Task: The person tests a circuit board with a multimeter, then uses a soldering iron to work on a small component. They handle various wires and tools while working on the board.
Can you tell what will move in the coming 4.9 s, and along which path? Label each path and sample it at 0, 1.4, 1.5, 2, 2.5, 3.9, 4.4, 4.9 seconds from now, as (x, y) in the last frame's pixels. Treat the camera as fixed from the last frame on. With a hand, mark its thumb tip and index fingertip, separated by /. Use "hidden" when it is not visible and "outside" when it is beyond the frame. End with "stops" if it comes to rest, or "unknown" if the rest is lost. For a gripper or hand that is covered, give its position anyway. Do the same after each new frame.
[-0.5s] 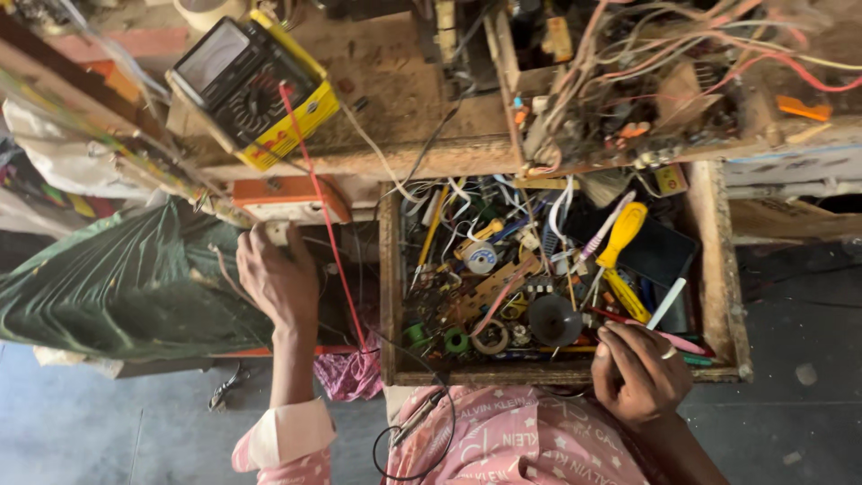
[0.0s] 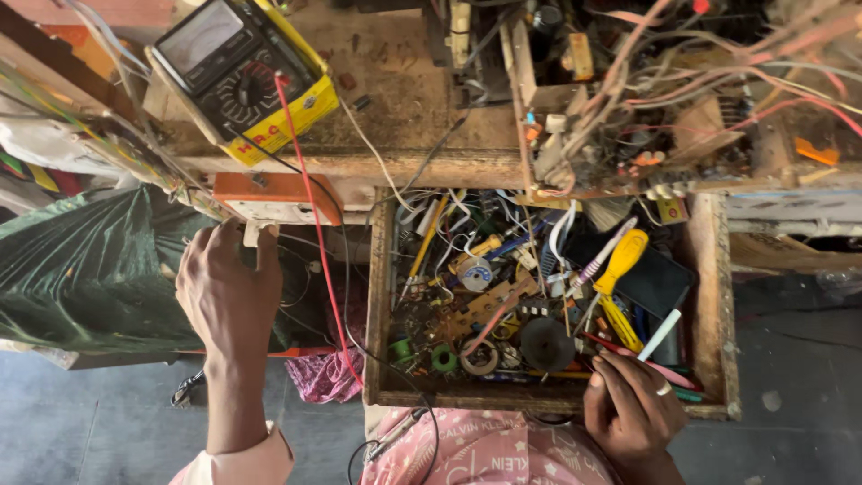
left hand: (267, 229)/(240, 226) outside outside (420, 79)/(427, 56) (338, 59)/(340, 60) outside stops

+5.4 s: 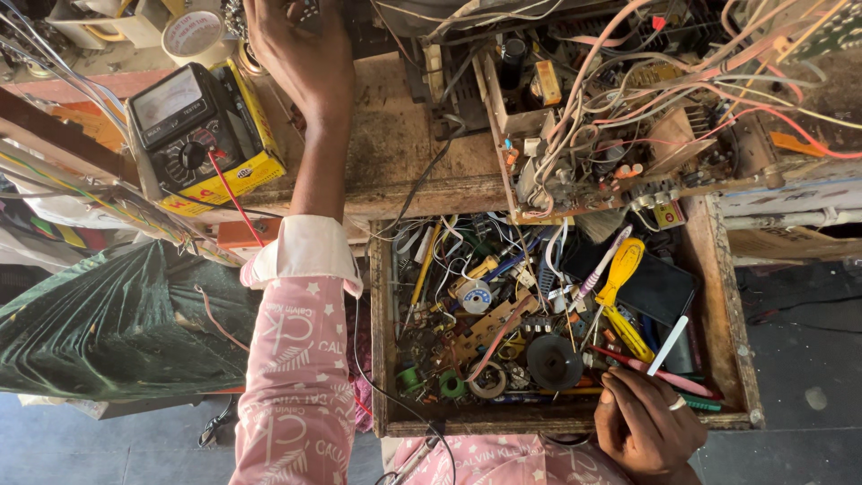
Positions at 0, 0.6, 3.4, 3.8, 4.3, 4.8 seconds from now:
left hand: outside outside (302, 9)/outside outside (313, 2)/outside (312, 5)/outside
right hand: (608, 384)/(610, 375) (607, 384)/(609, 374) (609, 385)/(611, 376) (610, 390)/(611, 381) (741, 276)/(747, 258) (757, 128)/(756, 99)

